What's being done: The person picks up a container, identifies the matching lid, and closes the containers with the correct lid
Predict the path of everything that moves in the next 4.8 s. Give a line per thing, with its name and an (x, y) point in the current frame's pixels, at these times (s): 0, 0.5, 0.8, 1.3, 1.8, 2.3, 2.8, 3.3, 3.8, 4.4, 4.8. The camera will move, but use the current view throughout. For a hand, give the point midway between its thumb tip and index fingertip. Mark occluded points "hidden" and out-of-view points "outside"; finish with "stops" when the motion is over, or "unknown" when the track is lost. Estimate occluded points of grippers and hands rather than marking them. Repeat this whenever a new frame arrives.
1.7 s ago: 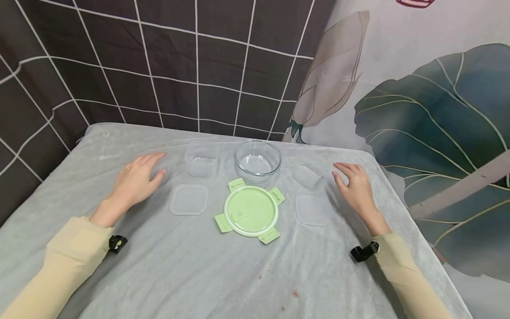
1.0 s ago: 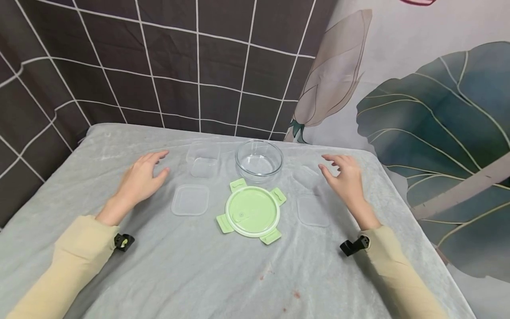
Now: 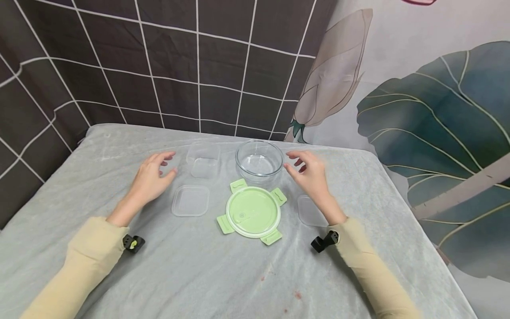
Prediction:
left hand: (176, 161) (175, 159) (175, 159) (177, 163) (180, 162) (184, 161) (188, 157) (189, 156) (195, 155) stops
right hand: (290, 159) (270, 159) (261, 160) (243, 163) (229, 169) (215, 178) (208, 183) (202, 187) (200, 191) stops

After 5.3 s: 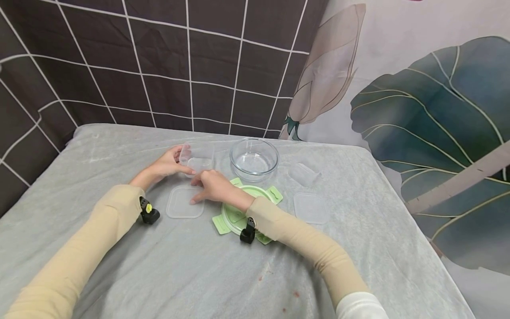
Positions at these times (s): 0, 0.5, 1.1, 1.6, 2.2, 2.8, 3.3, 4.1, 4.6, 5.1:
clear square plastic lid: (185, 202) (186, 201) (189, 200) (191, 198) (197, 184) (197, 166) (196, 154) (195, 147) stops
right hand: (193, 194) (195, 193) (198, 188) (200, 185) (205, 174) (212, 157) (215, 146) (202, 148) (201, 151) (199, 154)

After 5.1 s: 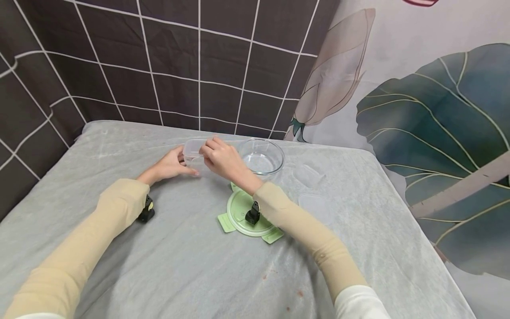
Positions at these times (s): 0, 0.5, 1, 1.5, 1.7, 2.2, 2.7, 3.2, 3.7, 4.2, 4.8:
right hand: (207, 153) (203, 156) (203, 161) (196, 148) (195, 145) (192, 150) (193, 151) unknown

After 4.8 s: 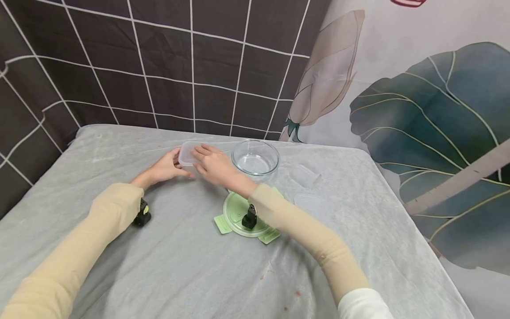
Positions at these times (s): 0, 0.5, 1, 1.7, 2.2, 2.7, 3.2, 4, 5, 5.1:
left hand: (193, 160) (192, 164) (187, 170) (184, 185) (205, 197) (222, 205) (222, 212) (223, 220) stops
right hand: (194, 157) (202, 160) (214, 164) (243, 175) (259, 183) (271, 189) (274, 192) (276, 192) stops

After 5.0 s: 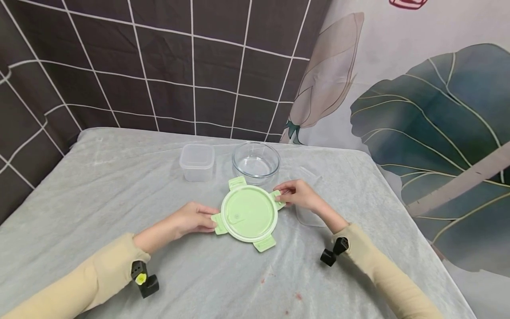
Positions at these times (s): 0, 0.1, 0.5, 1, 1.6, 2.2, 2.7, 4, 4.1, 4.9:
round green lid with four tabs: (249, 214) (250, 212) (250, 215) (254, 205) (260, 186) (259, 166) (257, 153) (258, 140) (259, 141) (260, 148)
left hand: (220, 222) (221, 220) (222, 222) (224, 209) (231, 191) (228, 171) (225, 160) (227, 147) (227, 148) (235, 159)
right hand: (279, 196) (279, 196) (282, 200) (288, 192) (295, 172) (296, 154) (295, 143) (296, 135) (295, 136) (291, 140)

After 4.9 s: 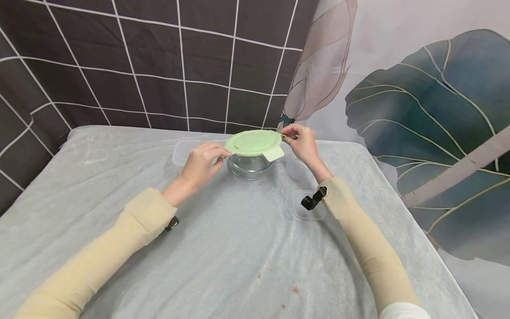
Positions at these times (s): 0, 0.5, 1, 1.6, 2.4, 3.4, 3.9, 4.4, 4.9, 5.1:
round green lid with four tabs: (253, 143) (251, 146) (251, 150) (250, 152) (250, 153) (251, 152) (250, 153) (251, 154) (249, 157) (248, 158)
left hand: (228, 155) (230, 161) (230, 164) (230, 166) (229, 166) (232, 160) (234, 148) (233, 148) (228, 153) (227, 156)
right hand: (285, 135) (280, 138) (277, 143) (276, 145) (277, 146) (274, 140) (267, 137) (267, 140) (265, 143) (263, 143)

